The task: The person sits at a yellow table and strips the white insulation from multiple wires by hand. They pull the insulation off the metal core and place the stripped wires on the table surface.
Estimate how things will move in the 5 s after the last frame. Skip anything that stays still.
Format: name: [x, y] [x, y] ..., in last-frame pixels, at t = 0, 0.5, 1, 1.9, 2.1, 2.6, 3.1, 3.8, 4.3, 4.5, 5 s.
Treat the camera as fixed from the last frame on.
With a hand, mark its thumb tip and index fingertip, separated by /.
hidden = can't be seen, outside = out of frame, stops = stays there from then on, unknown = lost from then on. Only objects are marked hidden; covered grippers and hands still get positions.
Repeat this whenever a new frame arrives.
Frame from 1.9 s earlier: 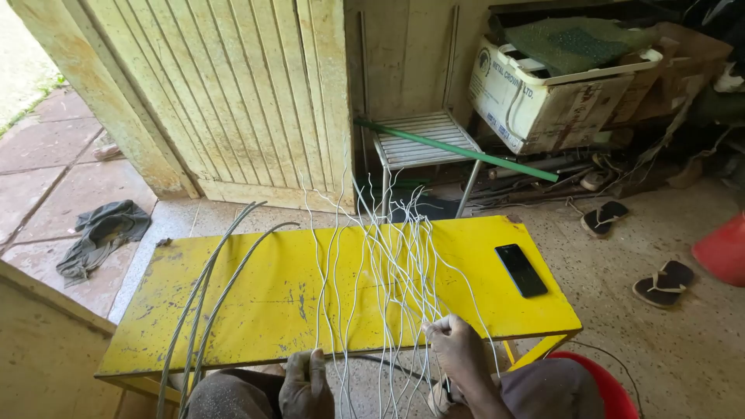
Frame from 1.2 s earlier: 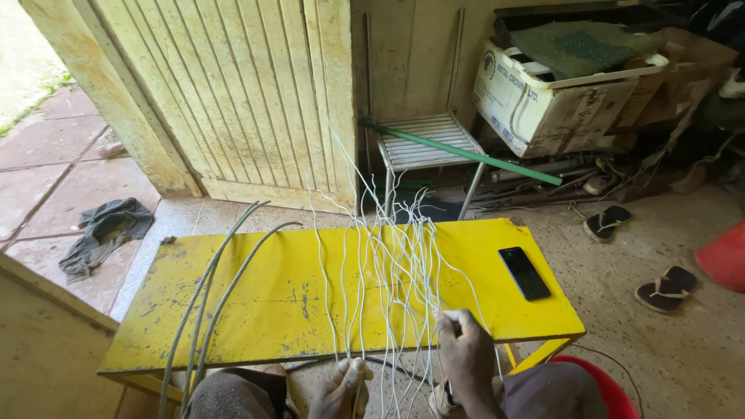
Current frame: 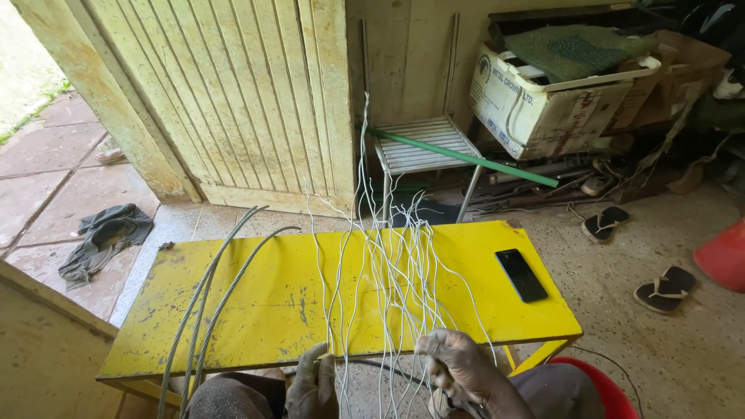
long straight whitish wire strand: [390, 268] [403, 267] [370, 287] [354, 284] [347, 278] [369, 266] [392, 244] [380, 266] [373, 263] [388, 259] [450, 211]
wavy white wire strand: [341, 262] [341, 268] [340, 276] [339, 262] [329, 262] [332, 267] [327, 256] [359, 255] [333, 253] [329, 252] [321, 245]
left hand: [329, 360]/[325, 347] [324, 361]/[320, 354] [333, 360]/[351, 368] [337, 361]/[351, 348] [334, 359]/[343, 343] [336, 363]/[340, 353] [323, 357]/[320, 345] [341, 355]/[342, 342] [337, 359]/[341, 340] [322, 358]/[326, 350] [305, 355]/[308, 342]
right hand: [423, 344]/[416, 350] [442, 326]/[453, 343] [389, 366]/[398, 378] [379, 350]/[379, 372] [375, 347]/[371, 364] [408, 335]/[408, 337] [441, 318]/[435, 323] [375, 371]/[379, 378] [413, 330]/[409, 330] [436, 318]/[435, 320] [520, 293]/[527, 306]

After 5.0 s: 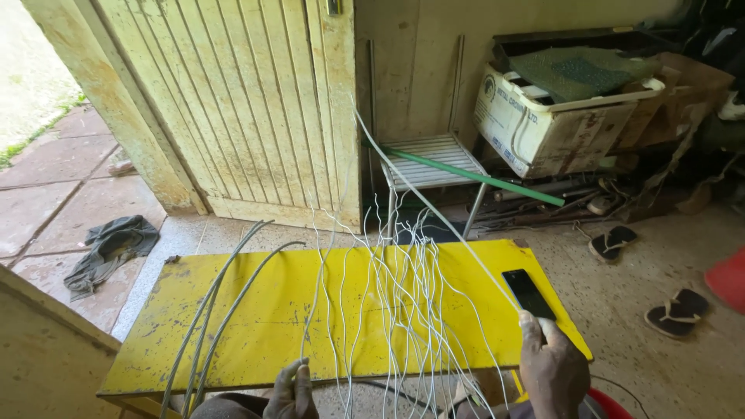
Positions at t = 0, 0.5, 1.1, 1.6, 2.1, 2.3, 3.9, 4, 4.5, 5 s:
long straight whitish wire strand: [454, 230] [420, 249] [424, 277] [412, 289] [406, 294] [403, 296] [441, 315] [428, 319] [472, 280] [513, 352]
wavy white wire strand: [324, 262] [325, 246] [387, 300] hidden hidden hidden hidden hidden hidden hidden
left hand: [306, 375]/[308, 361] [324, 376]/[344, 365] [377, 395]/[373, 378] [379, 402]/[377, 387] [376, 393]/[379, 394] [374, 385]/[374, 404] [400, 387]/outside [379, 371]/[394, 405] [380, 398]/[397, 385] [379, 360]/[389, 353]
right hand: [525, 316]/[532, 328] [470, 334]/[468, 340] [443, 348]/[430, 348] [425, 354]/[421, 353] [417, 351]/[415, 349] [414, 351]/[411, 352] [469, 399]/[461, 393] [444, 398]/[440, 390] [392, 349]/[409, 358] [390, 351]/[392, 337]

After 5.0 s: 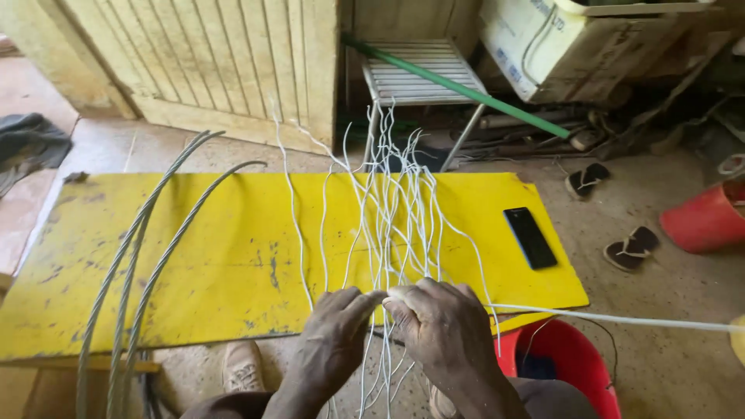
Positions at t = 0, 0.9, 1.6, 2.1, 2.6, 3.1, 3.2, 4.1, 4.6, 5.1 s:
long straight whitish wire strand: [547, 312] [464, 258] [425, 275] [432, 281] [418, 294] [499, 247] [507, 240] [527, 291] [598, 361] outside
left hand: [370, 312]/[382, 303] [348, 219]/[350, 215] [330, 215]/[341, 213] [306, 201]/[345, 227] [302, 200]/[334, 232] [393, 248]/[396, 247] [393, 252]/[396, 255] [371, 251]/[389, 257] [399, 297]/[420, 305] [397, 308]/[421, 322]
right hand: [388, 306]/[390, 287] [407, 235]/[404, 228] [400, 271]/[379, 235] [392, 271]/[379, 262] [376, 290]/[362, 264] [429, 256]/[425, 246] [427, 253]/[428, 245] [435, 270]/[430, 254] [478, 319]/[469, 308] [501, 373]/[474, 328]

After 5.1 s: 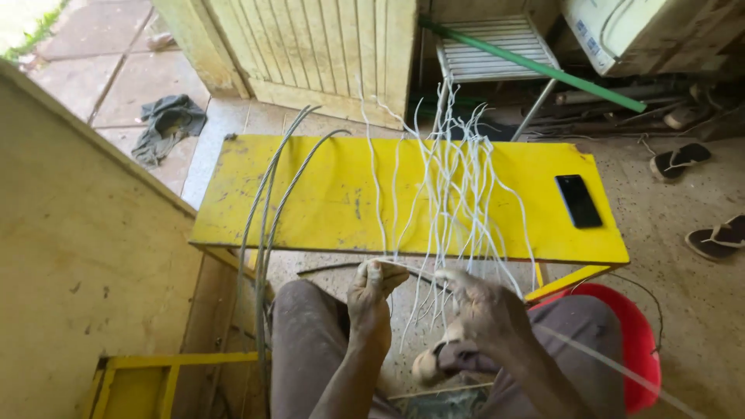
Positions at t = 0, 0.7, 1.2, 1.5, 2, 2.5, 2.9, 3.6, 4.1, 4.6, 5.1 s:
long straight whitish wire strand: [536, 326] [528, 326] [490, 303] [470, 298] [476, 314] [388, 332] [467, 330] [482, 288] [439, 327] [381, 310] [474, 286]
left hand: [375, 265]/[397, 273] [363, 292]/[364, 265] [365, 334]/[364, 322] [363, 338]/[364, 332] [339, 325]/[355, 331] [300, 299]/[316, 289] [312, 301]/[317, 278] [358, 340]/[364, 349] [292, 282]/[306, 278] [294, 290]/[305, 276] [347, 328]/[346, 322]
right hand: [464, 302]/[443, 273] [439, 306]/[405, 279] [400, 315]/[381, 313] [388, 319]/[386, 313] [374, 317]/[376, 314] [376, 338]/[365, 319] [404, 317]/[371, 298] [404, 316]/[389, 313] [370, 302]/[368, 282] [381, 322]/[381, 317] [397, 310]/[387, 305]

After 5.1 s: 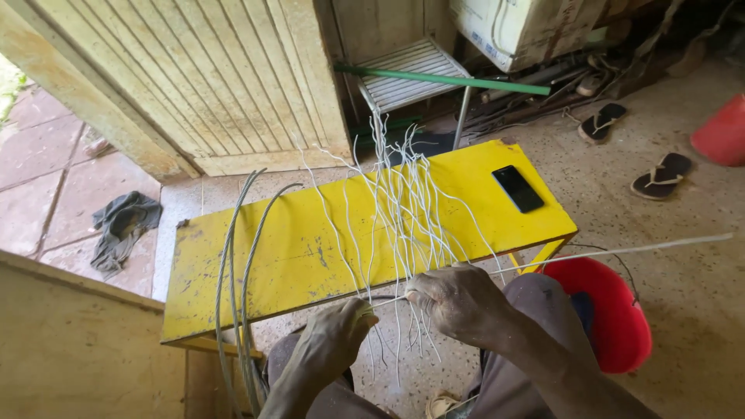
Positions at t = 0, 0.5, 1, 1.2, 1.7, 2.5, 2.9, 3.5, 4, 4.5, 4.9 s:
long straight whitish wire strand: [495, 271] [410, 281] [362, 294] [355, 299] [401, 312] [347, 283] [362, 290] [381, 272] [334, 269] [349, 297] [361, 287]
left hand: [373, 319]/[370, 314] [349, 296]/[353, 310] [335, 283]/[345, 273] [328, 292]/[340, 276] [380, 338]/[380, 319] [306, 277]/[325, 270] [320, 290]/[314, 262] [349, 311]/[350, 310] [302, 259]/[321, 244] [339, 314]/[331, 275] [342, 306]/[347, 306]
right hand: [423, 297]/[412, 294] [417, 290]/[409, 282] [397, 321]/[388, 298] [392, 336]/[374, 301] [429, 312]/[401, 311] [376, 305]/[372, 288] [406, 303]/[384, 278] [408, 260]/[424, 253] [374, 306]/[363, 284] [413, 293]/[378, 280] [408, 277]/[415, 275]

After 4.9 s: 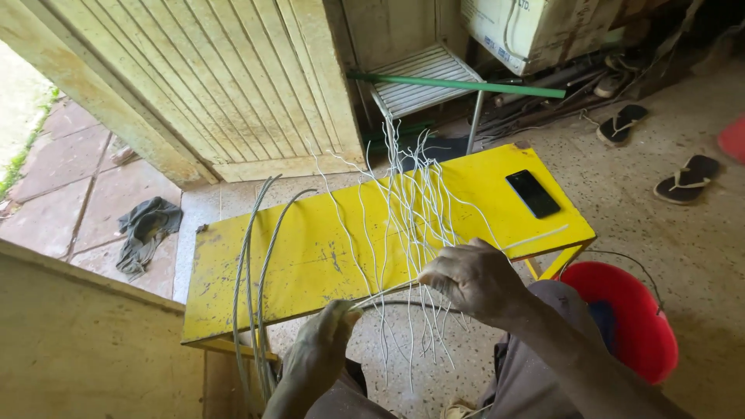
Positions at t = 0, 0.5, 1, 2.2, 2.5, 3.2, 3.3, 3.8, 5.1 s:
long straight whitish wire strand: [372, 297] [346, 289] [358, 307] [352, 310] [343, 319] [370, 306] [370, 308] [381, 312] [402, 323]
left hand: [354, 316]/[359, 315] [322, 280]/[338, 270] [354, 314]/[345, 276] [316, 296]/[339, 298] [312, 305]/[336, 305] [367, 314]/[375, 326] [362, 309]/[373, 314] [366, 302]/[385, 300] [389, 313]/[419, 325]
right hand: [420, 288]/[427, 285] [388, 335]/[388, 340] [422, 318]/[415, 305] [394, 358]/[416, 395] [405, 331]/[418, 350] [421, 291]/[427, 290] [425, 294]/[425, 296] [420, 312]/[413, 326] [430, 313]/[437, 317]

